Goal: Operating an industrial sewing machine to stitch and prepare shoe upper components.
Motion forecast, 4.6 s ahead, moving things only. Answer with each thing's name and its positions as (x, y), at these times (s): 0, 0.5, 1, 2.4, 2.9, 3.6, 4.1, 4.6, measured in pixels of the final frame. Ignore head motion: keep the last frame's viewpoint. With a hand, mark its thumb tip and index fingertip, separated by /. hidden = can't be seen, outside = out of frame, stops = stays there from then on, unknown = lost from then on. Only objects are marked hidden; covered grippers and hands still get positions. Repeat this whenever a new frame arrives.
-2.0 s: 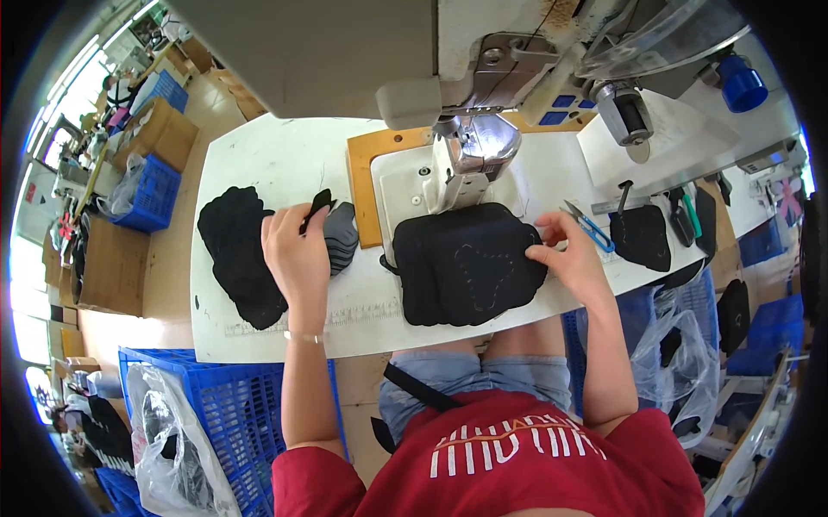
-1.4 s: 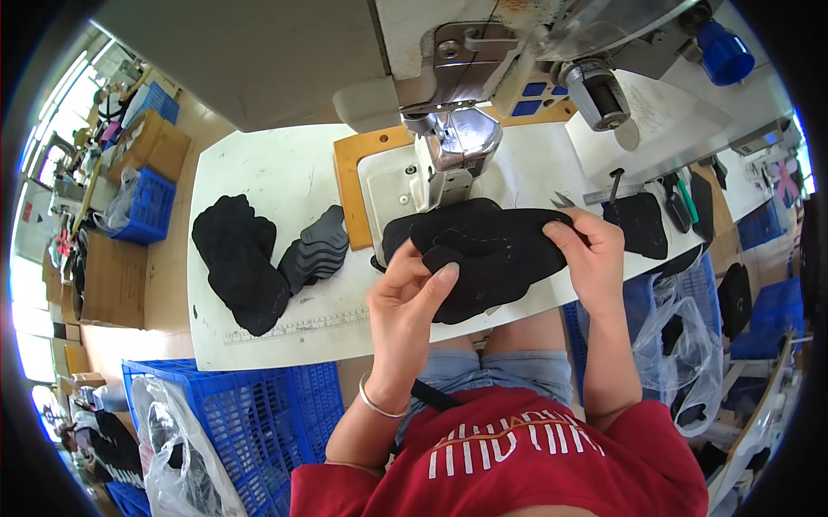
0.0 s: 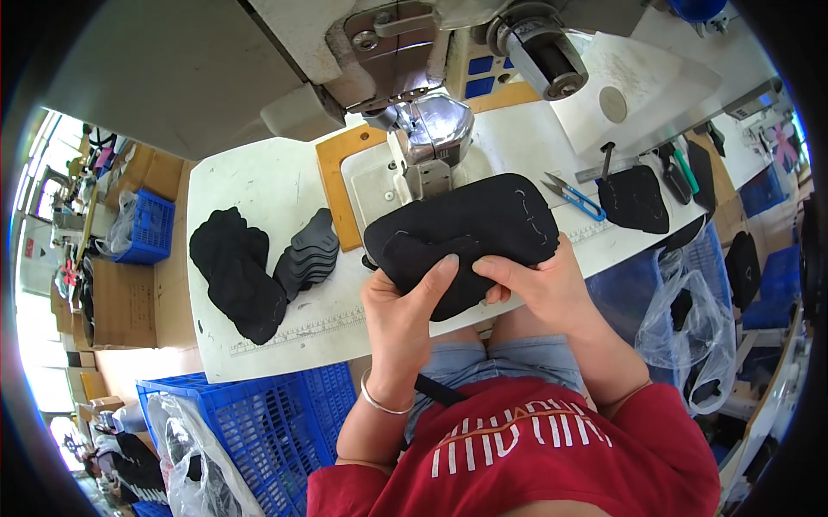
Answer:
large black fabric shoe panel: (461, 237) (464, 235) (455, 228) (420, 163) (422, 160) (428, 149) (418, 161) (409, 161)
small black curved overlay patch: (430, 256) (430, 256) (422, 247) (386, 170) (389, 167) (387, 171) (392, 180) (402, 183)
left hand: (450, 265)/(448, 249) (452, 262)/(449, 249) (447, 252)/(445, 238) (390, 145)/(383, 132) (393, 150)/(390, 137) (387, 152)/(387, 133) (391, 148)/(389, 134) (385, 145)/(395, 137)
right hand: (484, 260)/(477, 248) (482, 256)/(478, 241) (476, 248)/(473, 241) (453, 144)/(450, 144) (457, 141)/(444, 129) (486, 142)/(496, 89) (436, 186)/(451, 203) (430, 171)/(447, 201)

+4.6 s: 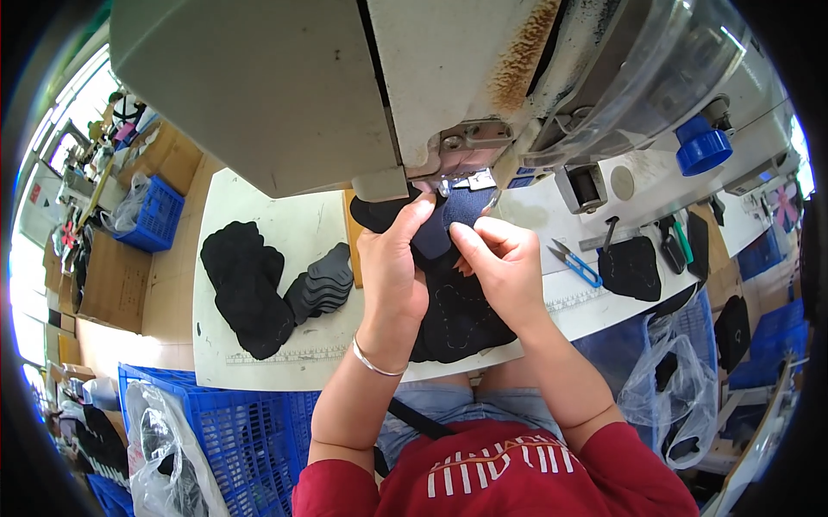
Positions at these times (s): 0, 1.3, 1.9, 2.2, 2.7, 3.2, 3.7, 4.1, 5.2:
small black curved overlay patch: (428, 237) (427, 228) (424, 228) (435, 231) (437, 231) (441, 231) (445, 228) (445, 226) (433, 214)
left hand: (419, 199)/(427, 192) (437, 230)/(446, 243) (434, 219)/(439, 222) (417, 213)/(420, 218) (417, 217)/(426, 224) (427, 221)/(427, 224) (430, 225)/(430, 225) (431, 223)/(430, 222) (453, 218)/(461, 233)
right hand: (455, 230)/(466, 258) (471, 244)/(474, 261) (466, 243)/(481, 268) (474, 239)/(488, 266) (475, 240)/(482, 263) (476, 246)/(479, 258) (481, 240)/(483, 254) (483, 235)/(488, 251) (478, 218)/(475, 237)

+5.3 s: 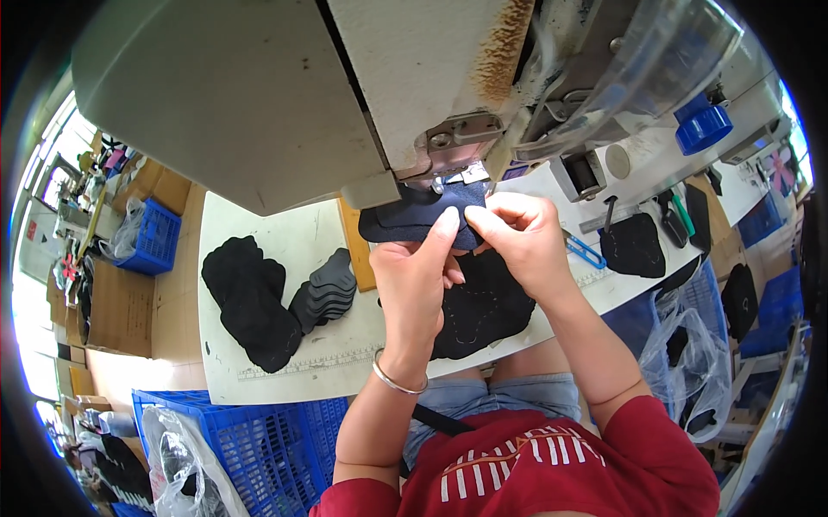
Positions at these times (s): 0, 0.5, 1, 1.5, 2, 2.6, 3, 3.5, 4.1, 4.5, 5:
large black fabric shoe panel: (428, 212) (437, 208) (442, 202) (433, 201) (433, 200) (393, 204) (399, 206) (396, 217) (395, 220) (399, 221) (396, 227)
small black curved overlay patch: (428, 209) (427, 203) (430, 203) (422, 202) (425, 200) (419, 202) (414, 203) (411, 211) (410, 213) (411, 215) (409, 221)
left hand: (449, 214)/(456, 229) (432, 202)/(437, 215) (416, 192)/(422, 195) (419, 184)/(418, 183) (411, 189)/(415, 184) (413, 196)/(422, 187) (373, 188)/(381, 195) (383, 216)/(391, 217) (387, 222)/(399, 225) (393, 226)/(405, 227) (407, 238)/(411, 232)
right hand: (471, 212)/(472, 234) (458, 215)/(464, 243) (444, 217)/(440, 240) (437, 217)/(431, 234) (441, 216)/(435, 233) (444, 239)/(443, 201) (452, 237)/(446, 201) (461, 233)/(453, 201) (467, 225)/(458, 196) (476, 224)/(462, 195) (468, 232)/(448, 197)

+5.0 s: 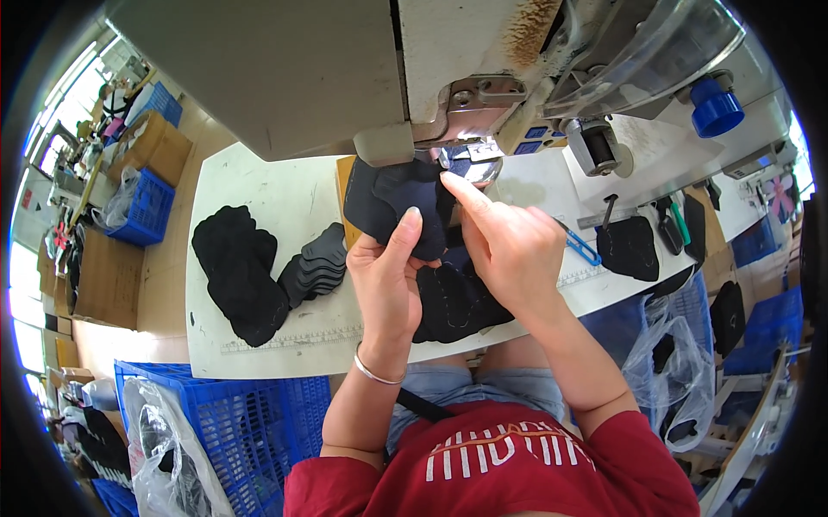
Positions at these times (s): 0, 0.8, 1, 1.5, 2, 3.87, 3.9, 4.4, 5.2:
large black fabric shoe panel: (397, 202) (425, 207) (427, 209) (426, 213) (425, 215) (409, 181) (409, 181) (395, 183) (402, 195)
small black curved overlay patch: (411, 196) (433, 204) (432, 205) (432, 205) (433, 206) (400, 176) (400, 176) (395, 180) (403, 181)
left hand: (407, 214)/(412, 208) (446, 227)/(457, 214) (446, 228)/(456, 214) (446, 232)/(448, 216) (449, 232)/(454, 229) (417, 173)/(423, 172) (416, 173)/(422, 171) (422, 176)/(429, 172) (302, 164)/(329, 156)
right hand: (469, 214)/(453, 175) (487, 225)/(474, 235) (485, 225)/(474, 239) (481, 226)/(478, 242) (481, 228)/(475, 241) (464, 236)/(457, 243) (465, 238)/(458, 244) (464, 239)/(456, 245) (460, 236)/(463, 209)

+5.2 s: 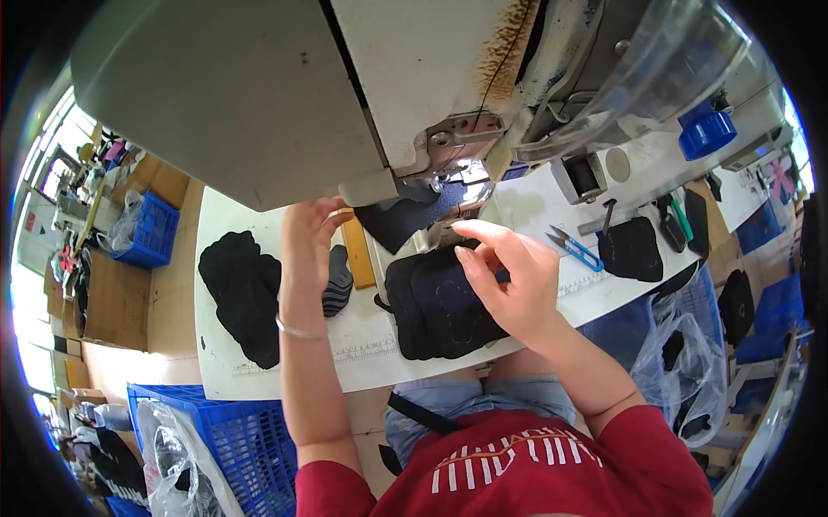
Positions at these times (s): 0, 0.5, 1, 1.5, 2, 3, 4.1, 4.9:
large black fabric shoe panel: (404, 215) (408, 236) (409, 235) (421, 238) (419, 236) (455, 237) (460, 226) (448, 226)
small black curved overlay patch: (404, 200) (406, 212) (406, 211) (409, 212) (407, 207) (428, 231) (433, 220) (412, 206)
left hand: (304, 189)/(330, 179) (392, 215)/(394, 212) (398, 220)/(396, 219) (412, 229)/(414, 219) (407, 220)/(410, 211) (464, 245)/(463, 233) (471, 223)/(463, 215) (437, 208)/(440, 202)
right hand: (461, 254)/(463, 227) (456, 249)/(448, 204) (478, 231)/(455, 199) (492, 231)/(464, 202) (455, 261)/(447, 230) (511, 225)/(493, 208) (511, 197)/(496, 187) (493, 224)/(474, 212)

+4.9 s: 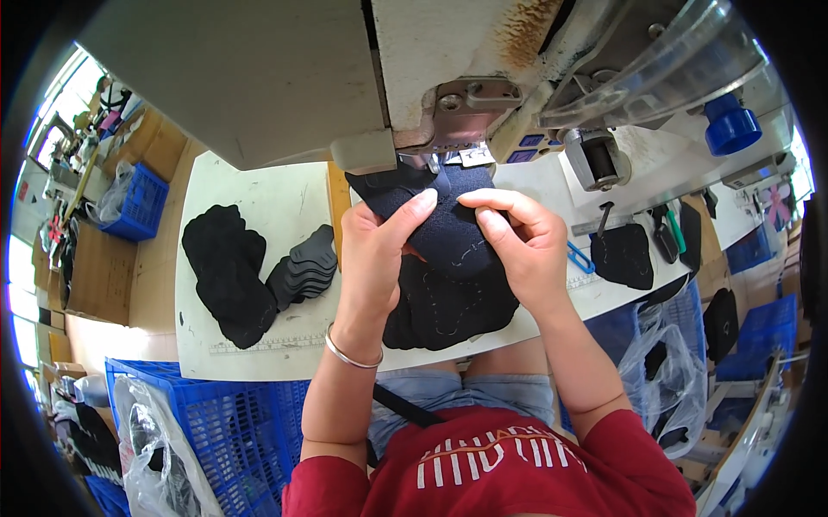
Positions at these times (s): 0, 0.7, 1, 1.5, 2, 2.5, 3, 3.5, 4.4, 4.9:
large black fabric shoe panel: (437, 213) (433, 205) (436, 202) (431, 198) (431, 194) (432, 196) (431, 195) (424, 191) (466, 316) (490, 320)
small black curved overlay patch: (401, 189) (390, 182) (388, 183) (387, 185) (393, 186) (394, 190) (395, 187) (396, 187) (472, 310) (494, 312)
left hand: (427, 193)/(431, 187) (413, 174)/(423, 172) (421, 182)/(427, 181) (403, 177)/(407, 171) (406, 187)/(404, 189) (408, 191)/(411, 195) (412, 192)/(417, 192) (414, 187)/(416, 189) (440, 308)/(445, 294) (445, 309)/(456, 300)
right hand: (485, 214)/(466, 200) (470, 201)/(458, 186) (481, 184)/(470, 173) (490, 182)/(482, 172) (464, 226)/(467, 196) (476, 213)/(473, 192) (482, 206)/(476, 185) (516, 177)/(501, 182) (517, 296)/(507, 300) (546, 292)/(529, 305)

